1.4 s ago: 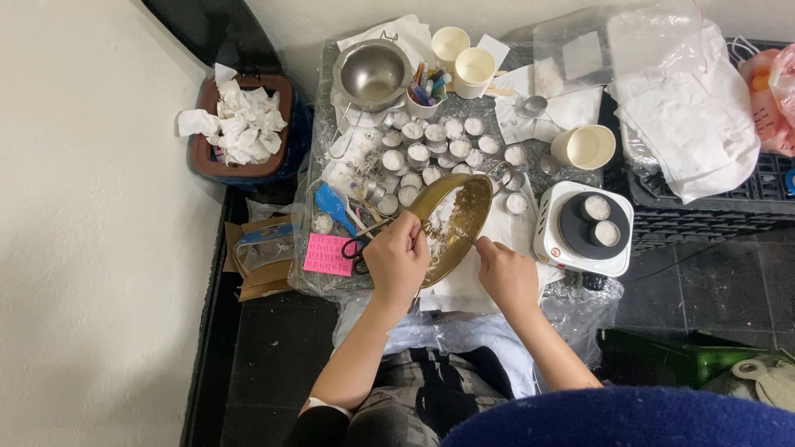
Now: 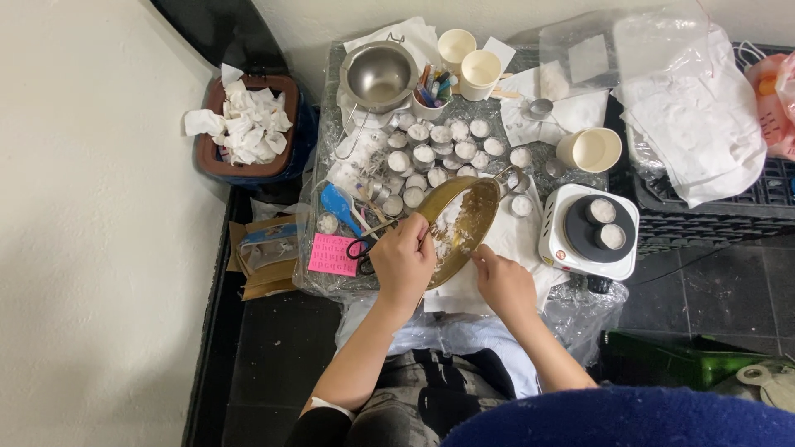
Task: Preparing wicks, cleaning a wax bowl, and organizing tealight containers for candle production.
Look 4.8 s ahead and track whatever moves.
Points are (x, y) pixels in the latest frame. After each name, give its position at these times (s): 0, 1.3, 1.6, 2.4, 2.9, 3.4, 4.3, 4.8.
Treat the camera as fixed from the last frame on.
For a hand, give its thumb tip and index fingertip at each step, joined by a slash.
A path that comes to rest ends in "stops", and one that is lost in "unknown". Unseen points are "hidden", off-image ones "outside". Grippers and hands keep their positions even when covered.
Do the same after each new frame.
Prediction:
gold two-handled pan: (456, 230) (457, 226) (450, 233) (466, 242) (472, 245) stops
thin metal scraper: (466, 248) hidden hidden (504, 246) (498, 257) (520, 250) (456, 259) (485, 244)
left hand: (427, 231)/(422, 234) (426, 227)/(419, 233) (398, 227)/(391, 235) (415, 233)/(407, 237) (419, 244)/(408, 241) (421, 260)/(407, 259) (453, 264)/(448, 263) (458, 267)/(452, 267)
right hand: (478, 261)/(478, 256) (445, 280)/(448, 274) (469, 270)/(474, 271) (515, 259)/(513, 248) (510, 272)/(511, 258) (529, 272)/(527, 256) (474, 281)/(476, 275) (499, 274)/(494, 271)

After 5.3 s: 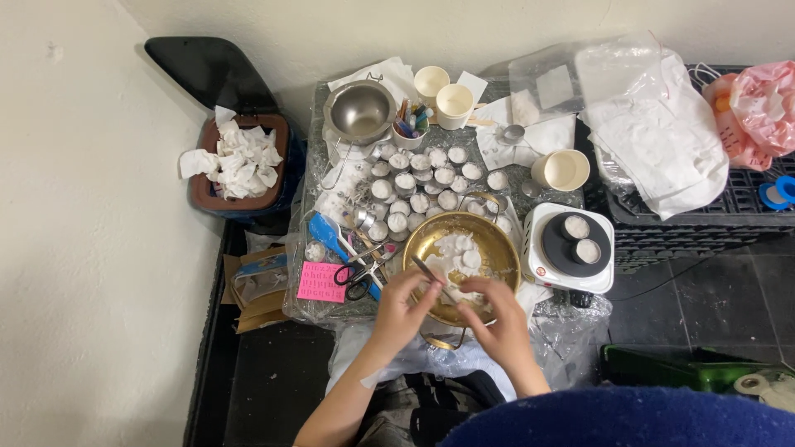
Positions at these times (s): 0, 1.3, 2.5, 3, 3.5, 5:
thin metal scraper: (434, 279) (356, 247) hidden hidden hidden hidden
pink-handled pick tool: (385, 250) (385, 250) (385, 250) (385, 250) (571, 271) (632, 248)
left hand: (441, 287)/(443, 283) (349, 262)/(345, 250) (360, 246)/(361, 238) (370, 251)/(370, 245) (464, 291)/(456, 265) (441, 289)/(435, 257)
right hand: (460, 305)/(464, 288) (475, 305)/(463, 289) (479, 302)/(474, 292) (476, 303)/(472, 293) (578, 276)/(557, 275) (632, 242)/(618, 238)

